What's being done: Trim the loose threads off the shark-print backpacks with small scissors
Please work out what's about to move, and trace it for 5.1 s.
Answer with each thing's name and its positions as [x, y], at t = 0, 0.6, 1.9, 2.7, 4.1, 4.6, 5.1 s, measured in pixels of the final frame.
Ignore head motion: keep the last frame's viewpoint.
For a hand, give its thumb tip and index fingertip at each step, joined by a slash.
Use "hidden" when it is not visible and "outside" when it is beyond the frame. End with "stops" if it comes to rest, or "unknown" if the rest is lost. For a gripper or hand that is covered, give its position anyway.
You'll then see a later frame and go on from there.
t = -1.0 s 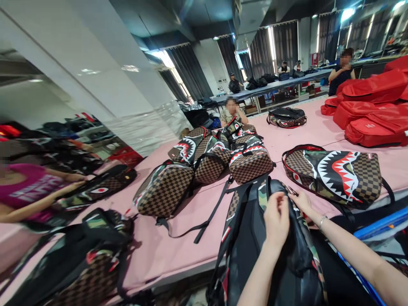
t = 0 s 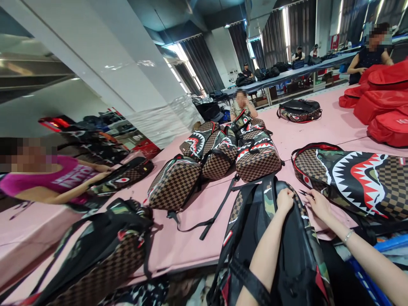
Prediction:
checkered camo shark-print backpack: [274, 248] [273, 249] [276, 257] [305, 265] [302, 256] [299, 254] [295, 257]
small red-handled thread scissors: [306, 196] [303, 198] [329, 232] [332, 197] [258, 224] [256, 223] [316, 247]
left hand: [290, 194]/[292, 196] [290, 192]/[291, 195] [210, 266]/[208, 256] [243, 293]/[244, 282] [249, 217]/[249, 222] [246, 218]/[246, 225] [275, 294]/[276, 299]
right hand: [308, 196]/[307, 194] [306, 197]/[306, 199] [320, 233]/[318, 227] [322, 195]/[324, 194] [257, 225]/[259, 222] [255, 224]/[259, 224] [308, 240]/[307, 236]

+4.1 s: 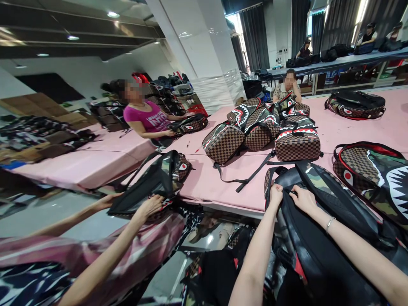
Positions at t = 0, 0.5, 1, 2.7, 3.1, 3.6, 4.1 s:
checkered camo shark-print backpack: [325, 234] [323, 230] [327, 228] [329, 190] [353, 201] [368, 203] [380, 202]
small red-handled thread scissors: [293, 193] [292, 191] [356, 225] outside [397, 240] outside [407, 191]
left hand: [283, 186]/[282, 189] [282, 185]/[281, 190] [305, 244]/[303, 248] unknown
right hand: [292, 193]/[293, 192] [291, 191]/[294, 193] [350, 216]/[346, 214] [405, 227]/[402, 205] [388, 238]/[393, 218] outside outside

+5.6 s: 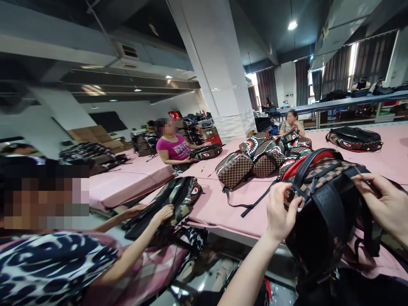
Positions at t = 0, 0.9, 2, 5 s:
checkered camo shark-print backpack: [322, 212] [321, 213] [332, 212] [324, 233]
small red-handled thread scissors: [363, 179] [324, 208] [357, 197] [381, 241]
left hand: [299, 201]/[294, 189] [290, 183]/[294, 180] [309, 192]/[312, 184] [303, 273]/[306, 297]
right hand: [357, 183]/[355, 177] [325, 212]/[315, 196] [357, 205]/[354, 189] [384, 229]/[377, 231]

